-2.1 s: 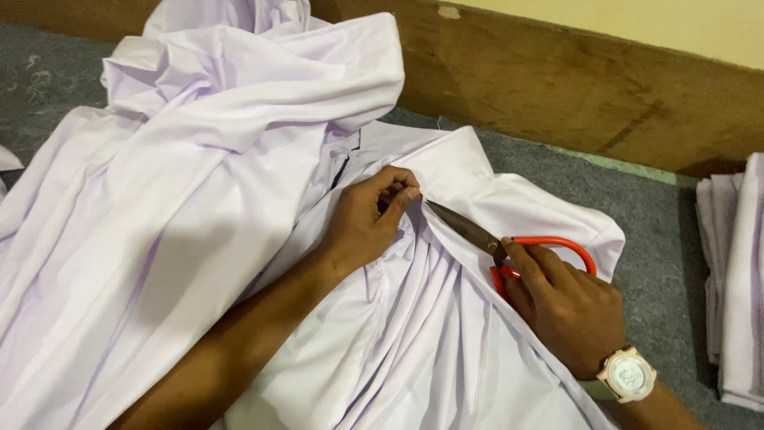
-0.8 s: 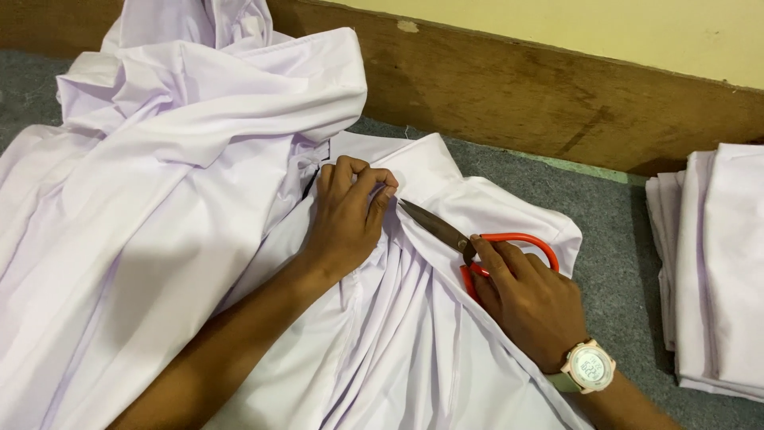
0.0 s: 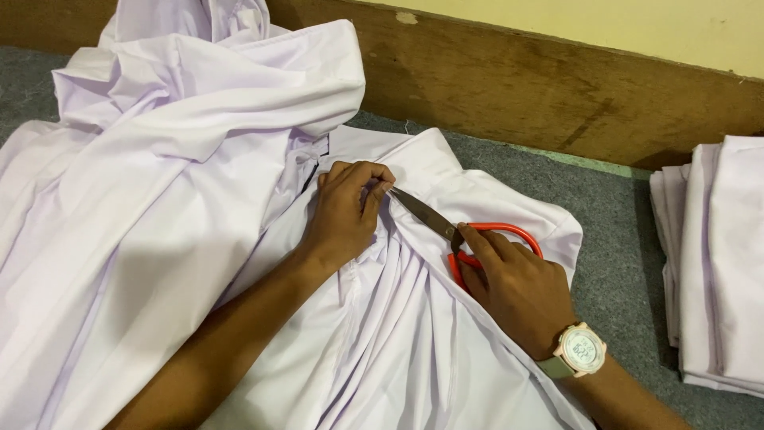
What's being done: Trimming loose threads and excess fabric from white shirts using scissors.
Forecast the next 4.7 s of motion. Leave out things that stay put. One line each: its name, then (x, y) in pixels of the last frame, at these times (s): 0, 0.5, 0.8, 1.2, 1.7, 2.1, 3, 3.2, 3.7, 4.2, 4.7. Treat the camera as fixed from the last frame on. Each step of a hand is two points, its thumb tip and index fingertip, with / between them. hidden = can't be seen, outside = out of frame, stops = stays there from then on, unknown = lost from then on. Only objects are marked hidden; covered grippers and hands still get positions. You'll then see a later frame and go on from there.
left hand: (379, 186)/(390, 185) (377, 182)/(383, 174) (364, 205)/(383, 179) (376, 194)/(381, 191) (379, 186)/(384, 186) (374, 177)/(381, 179) (387, 202)/(389, 198) (384, 192)/(385, 194) stops

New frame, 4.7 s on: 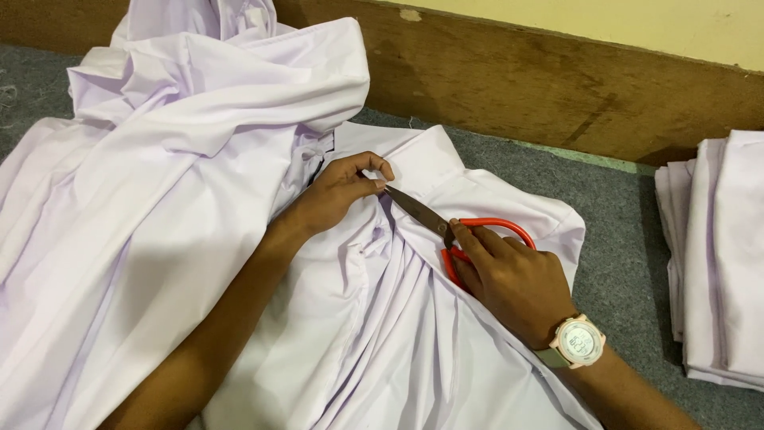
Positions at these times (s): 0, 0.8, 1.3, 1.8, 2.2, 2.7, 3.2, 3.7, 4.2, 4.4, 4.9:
red-handled scissors: (446, 231) (447, 231) (448, 230) (449, 232) (449, 233) (446, 233) (443, 233) (442, 232) (513, 197) stops
white shirt with pocket badge: (432, 276) (431, 276) (433, 274) (434, 275) (434, 275) (432, 275) (430, 276) (429, 275) (473, 247) (473, 247) (452, 286)
left hand: (385, 183)/(392, 179) (393, 185)/(394, 189) (382, 196)/(388, 179) (385, 198)/(389, 196) (388, 182)/(385, 190) (389, 181)/(385, 191) (389, 185)/(386, 195) (391, 182)/(389, 187) (477, 316)/(485, 322) (537, 420)/(550, 404) (421, 190)/(404, 143)
right hand: (458, 261)/(456, 229) (458, 260)/(456, 227) (460, 262)/(457, 228) (461, 263)/(458, 230) (460, 264)/(459, 232) (457, 264)/(455, 230) (455, 263)/(452, 229) (455, 262)/(452, 228) (507, 221)/(522, 185) stops

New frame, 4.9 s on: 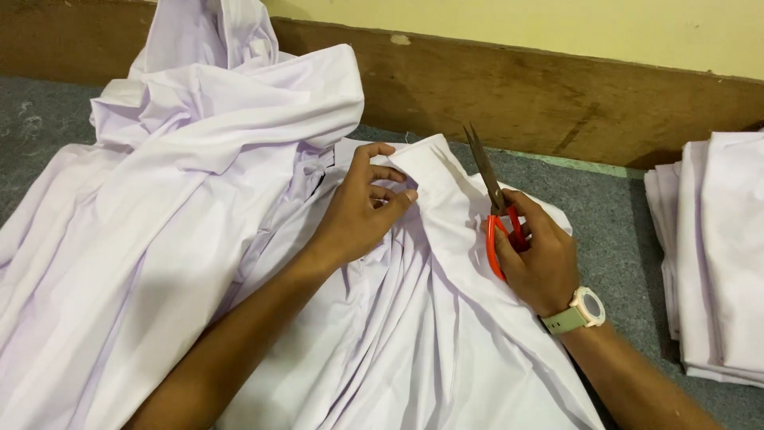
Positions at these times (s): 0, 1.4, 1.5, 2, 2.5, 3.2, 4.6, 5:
red-handled scissors: (498, 203) (489, 207) (489, 207) (497, 204) (514, 198) (491, 231) (448, 269) (449, 270)
white shirt with pocket badge: (444, 287) (443, 286) (443, 286) (444, 283) (434, 274) (422, 274) (411, 285) (412, 285)
left hand: (412, 196)/(395, 154) (382, 164)/(385, 176) (399, 180)/(400, 188) (409, 196)/(408, 198) (365, 162)/(371, 164) (380, 229)/(377, 143) (382, 250)/(381, 203) (385, 250)/(376, 203)
right hand: (495, 226)/(508, 191) (485, 229)/(501, 195) (484, 230)/(500, 196) (490, 226)/(507, 191) (509, 216)/(521, 178) (481, 256)/(495, 211) (461, 291)/(460, 257) (458, 290)/(458, 258)

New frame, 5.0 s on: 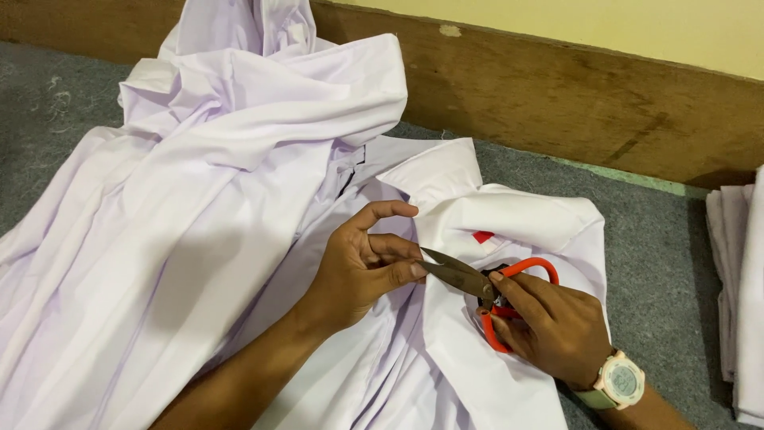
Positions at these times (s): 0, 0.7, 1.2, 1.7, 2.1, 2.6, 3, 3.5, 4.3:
red-handled scissors: (487, 290) (486, 290) (485, 288) (520, 271) (578, 268) (607, 254) (605, 253) (601, 250) (596, 246)
white shirt with pocket badge: (454, 313) (454, 311) (452, 312) (450, 309) (448, 303) (442, 298) (443, 297) (440, 299) (436, 297)
left hand: (424, 271)/(416, 217) (426, 270)/(416, 221) (424, 269)/(414, 222) (409, 247)/(413, 235) (402, 235)/(392, 219) (383, 220)/(383, 178) (393, 238)/(387, 169) (379, 241)/(361, 227) (387, 321)/(365, 336)
right hand: (495, 312)/(498, 279) (496, 312)/(497, 279) (497, 309)/(497, 279) (519, 301)/(531, 260) (550, 284)/(561, 254) (582, 273)/(611, 240) (579, 272)/(610, 240) (579, 271)/(605, 236) (572, 269)/(601, 235)

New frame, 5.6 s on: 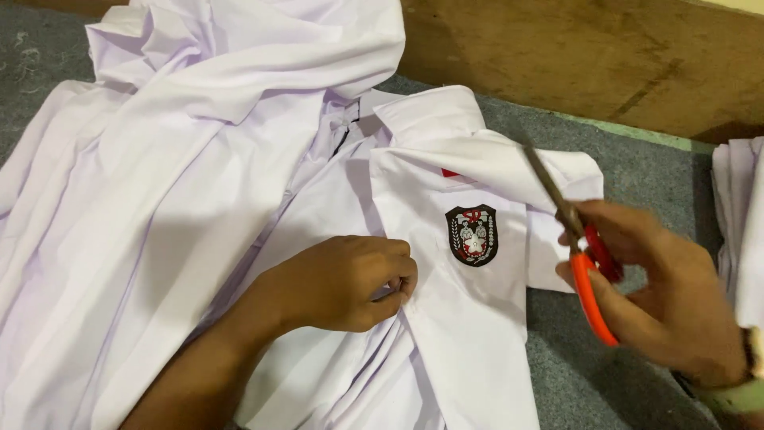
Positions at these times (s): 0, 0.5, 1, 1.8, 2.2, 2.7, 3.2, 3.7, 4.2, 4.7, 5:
red-handled scissors: (573, 225) (514, 365) (493, 356) (468, 339) (469, 340) (552, 306) (657, 190) outside (609, 147) (494, 261) (486, 278)
white shirt with pocket badge: (434, 260) (434, 265) (431, 268) (431, 267) (430, 268) (432, 278) (441, 274) (450, 271) (448, 277) (442, 273) (449, 274)
left hand: (394, 297)/(391, 305) (393, 298)/(394, 307) (398, 295)/(392, 306) (401, 290)/(379, 304) (392, 276)/(381, 285) (399, 339)/(362, 351) (387, 234)/(368, 210) (406, 174)/(391, 91) (402, 217)/(402, 182) (411, 243)/(430, 189) (415, 241)/(422, 219)
right hand: (571, 276)/(572, 215) (543, 411)/(527, 349) (520, 400)/(500, 340) (490, 381)/(476, 324) (492, 381)/(480, 326) (565, 355)/(570, 295) (583, 249)/(666, 189) (725, 183)/outside (576, 185)/(630, 138) (504, 300)/(509, 252) (498, 314)/(502, 267)

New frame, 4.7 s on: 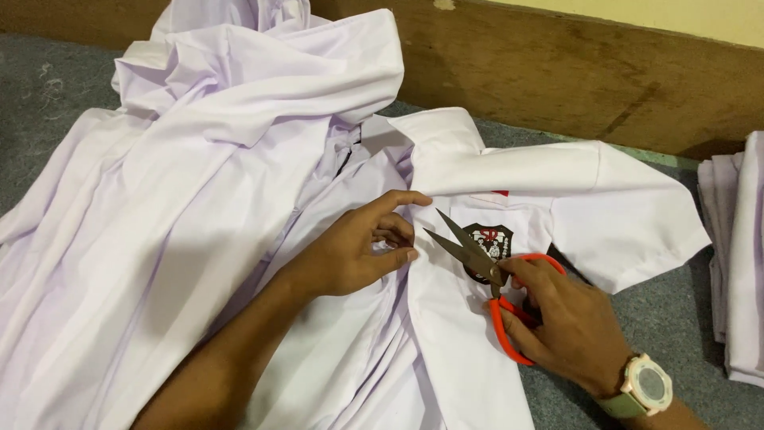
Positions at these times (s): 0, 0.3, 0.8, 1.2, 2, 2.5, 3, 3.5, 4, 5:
red-handled scissors: (494, 274) (487, 290) (484, 290) (480, 289) (472, 284) (469, 282) (464, 280) (461, 278) (458, 277) (493, 266)
left hand: (414, 256)/(431, 204) (417, 254)/(424, 233) (408, 233)/(409, 242) (398, 233)/(403, 238) (399, 231)/(397, 237) stops
right hand: (505, 311)/(508, 264) (500, 326)/(502, 280) (495, 322)/(497, 279) (493, 320)/(493, 280) (487, 318)/(483, 276) (482, 317)/(481, 273) (474, 312)/(475, 269) (473, 309)/(471, 269) (470, 308)/(470, 269) (498, 299)/(505, 259)

